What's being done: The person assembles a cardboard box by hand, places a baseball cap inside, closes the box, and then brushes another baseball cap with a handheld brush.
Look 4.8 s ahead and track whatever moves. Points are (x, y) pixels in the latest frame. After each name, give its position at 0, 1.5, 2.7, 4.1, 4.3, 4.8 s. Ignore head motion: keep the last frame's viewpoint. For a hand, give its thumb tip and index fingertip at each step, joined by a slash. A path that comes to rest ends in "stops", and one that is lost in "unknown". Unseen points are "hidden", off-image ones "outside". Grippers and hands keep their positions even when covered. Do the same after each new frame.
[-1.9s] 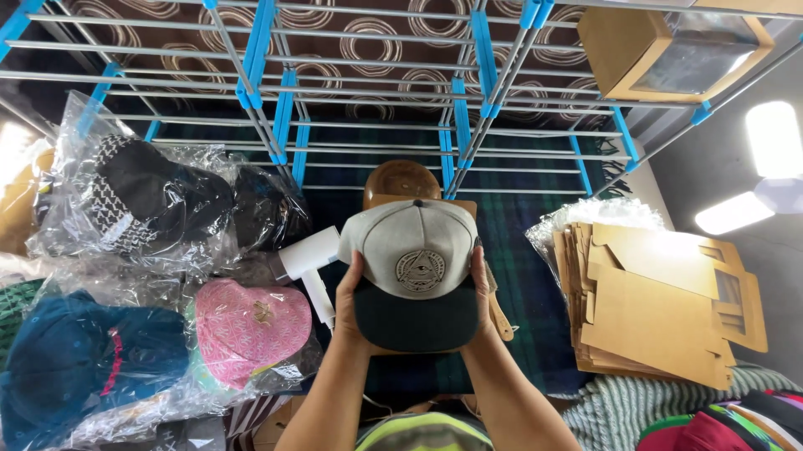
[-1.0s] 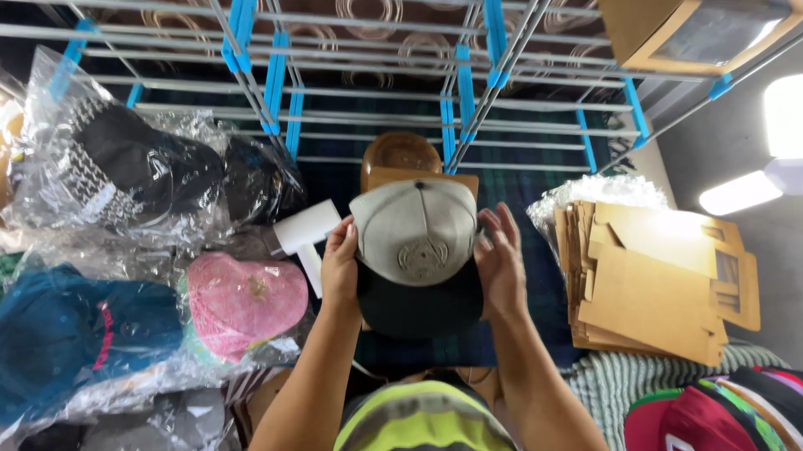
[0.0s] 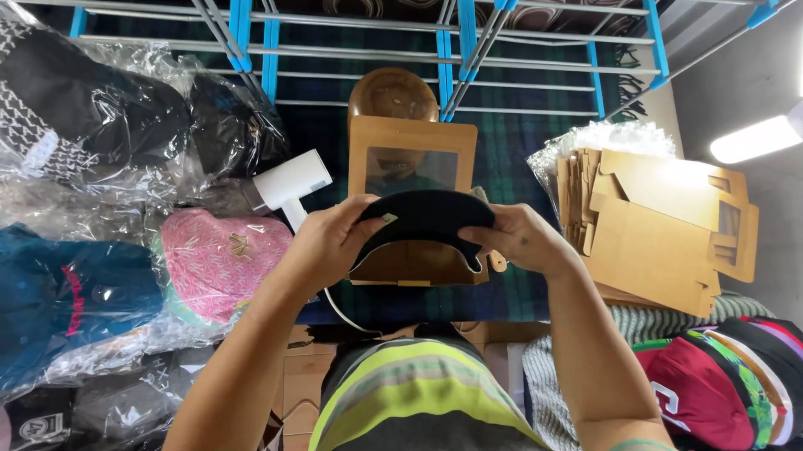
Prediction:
gray baseball cap with black brim and round emblem: (420, 225) (400, 236) (387, 229) stops
brown cardboard box with clear window: (415, 232) (415, 232) (405, 226) (402, 218) stops
left hand: (376, 222)/(380, 203) (374, 265)/(374, 281) (347, 243)/(339, 226) (350, 225)/(339, 202) (352, 225)/(339, 201) (346, 185)/(321, 146)
right hand: (462, 237)/(460, 236) (443, 271)/(455, 276) (474, 218)/(482, 211) (455, 218)/(464, 192) (456, 216)/(465, 192) (455, 176)/(478, 146)

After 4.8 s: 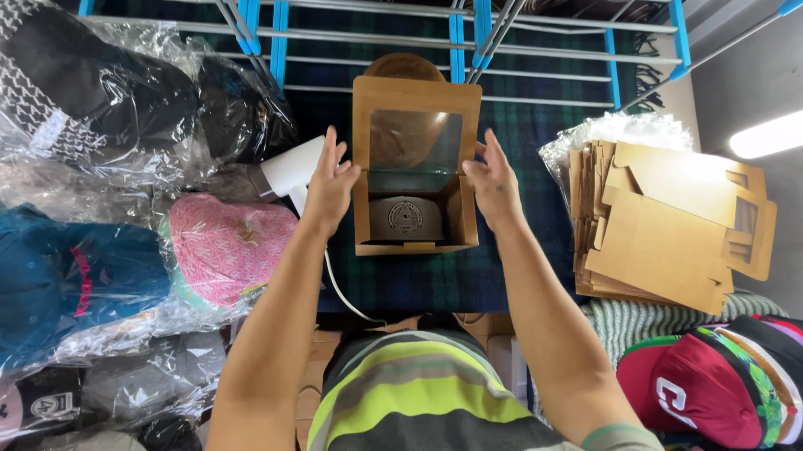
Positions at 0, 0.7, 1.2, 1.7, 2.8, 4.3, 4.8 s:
left hand: (354, 170)/(330, 130) (360, 202)/(368, 175) (364, 234)/(361, 201) (360, 223)/(354, 191) (371, 230)/(366, 201) (369, 232)/(369, 217) (369, 233)/(372, 221)
right hand: (466, 163)/(490, 133) (469, 185)/(483, 178) (490, 227)/(481, 174) (424, 237)/(427, 227) (431, 240)/(421, 247) (470, 238)/(473, 222) (473, 236)/(470, 227)

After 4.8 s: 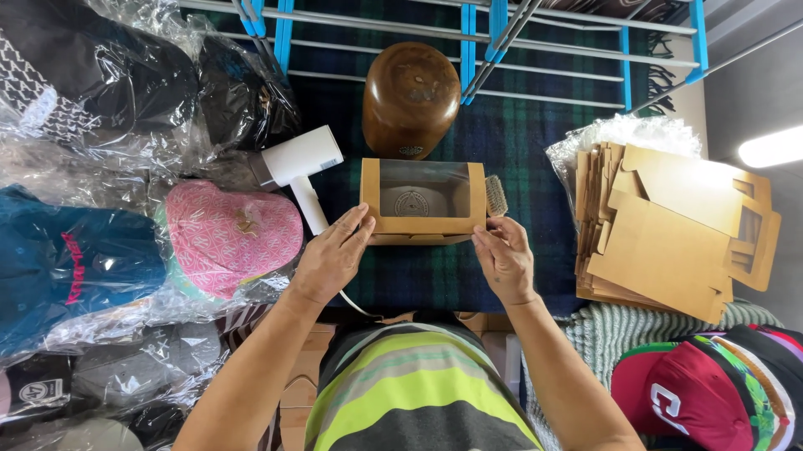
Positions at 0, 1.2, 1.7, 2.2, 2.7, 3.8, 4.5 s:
left hand: (372, 231)/(376, 218) (414, 241)/(413, 237) (413, 242)/(416, 236) (415, 242)/(416, 233) (409, 244)/(416, 239) (408, 236)/(413, 233) (393, 218)/(363, 201)
right hand: (478, 237)/(476, 228) (438, 241)/(441, 239) (438, 240)/(439, 236) (435, 245)/(438, 235) (435, 246)/(436, 240) (435, 239)/(438, 237) (455, 214)/(464, 201)

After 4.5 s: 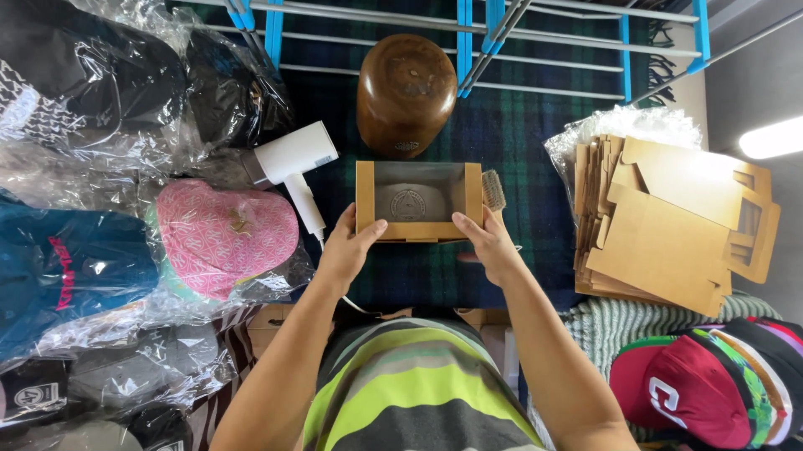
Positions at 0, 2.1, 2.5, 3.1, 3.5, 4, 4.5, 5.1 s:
gray baseball cap with black brim and round emblem: (410, 204) hidden (581, 167) (715, 31) (732, 5) outside outside (731, 3)
brown cardboard box with clear window: (419, 202) hidden (576, 156) (706, 14) outside outside outside outside

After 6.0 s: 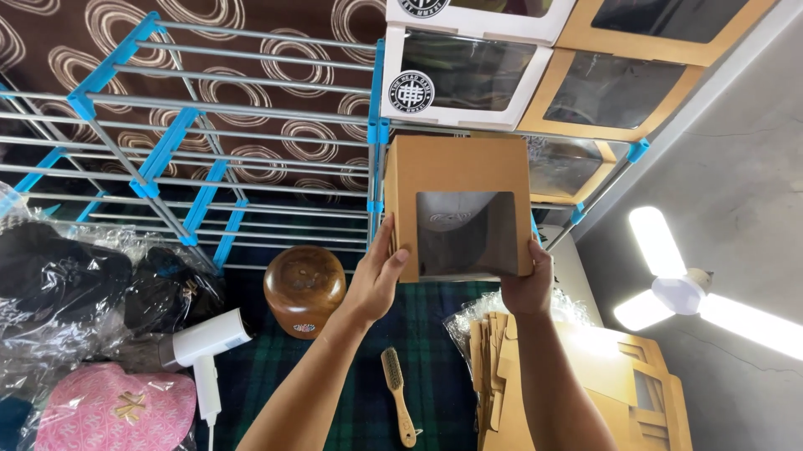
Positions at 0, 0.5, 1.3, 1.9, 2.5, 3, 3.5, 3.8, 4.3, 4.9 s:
gray baseball cap with black brim and round emblem: (455, 220) (450, 214) (448, 213) (448, 214) (449, 213) (446, 211) (456, 202) (461, 199) (453, 193) (443, 176)
brown cardboard box with clear window: (459, 208) (456, 204) (457, 207) (457, 208) (456, 205) (456, 208) (460, 203) (464, 201) (460, 196) (447, 184)
left hand: (408, 251)/(393, 213) (423, 256)/(379, 206) (402, 219)/(383, 191) (403, 220)/(386, 192) (405, 231)/(382, 202) (405, 212)/(386, 192) (395, 185)/(358, 174) (440, 233)/(373, 198) (487, 261)/(461, 225) (473, 232)/(443, 194)
right hand: (532, 245)/(523, 222) (531, 220)/(518, 219) (532, 218)/(510, 222) (534, 221)/(506, 225) (535, 231)/(511, 237) (541, 210)/(513, 221) (550, 199)/(497, 211) (547, 192)/(533, 183) (517, 164)/(508, 143) (510, 168)/(510, 143)

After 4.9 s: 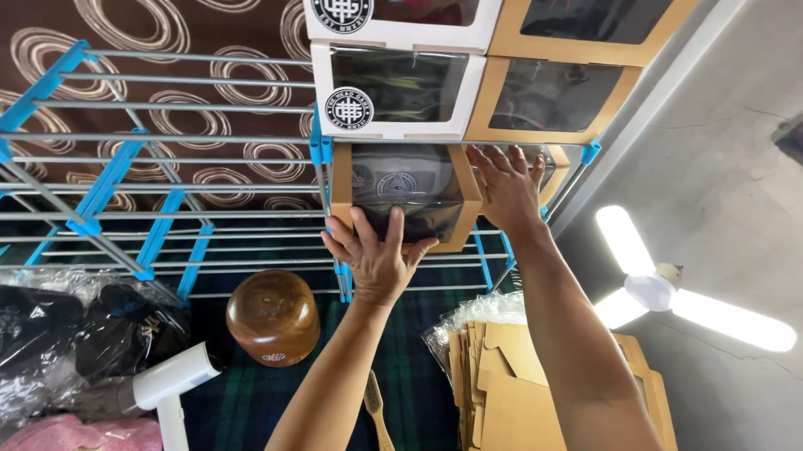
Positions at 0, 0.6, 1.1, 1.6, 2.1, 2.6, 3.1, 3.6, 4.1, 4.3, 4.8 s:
gray baseball cap with black brim and round emblem: (397, 188) (395, 167) (393, 160) stops
brown cardboard box with clear window: (401, 195) (398, 181) stops
left hand: (434, 243)/(398, 206) (431, 221)/(392, 187) (432, 207)/(400, 172) (424, 208)/(398, 174) (421, 209)/(395, 177) (407, 211)/(379, 185) (354, 198)/(333, 190) (351, 201)/(339, 203) (351, 203)/(337, 206) (341, 191)/(335, 183) (332, 161)/(339, 158)
right hand: (472, 173)/(470, 147) (470, 176)/(469, 146) (468, 174)/(473, 144) (479, 174)/(496, 137) (508, 179)/(511, 148) (501, 188)/(505, 174) (452, 207)/(453, 203) (449, 205)/(450, 203) (447, 206)/(447, 205) (449, 201)/(457, 198) (443, 171)/(451, 148)

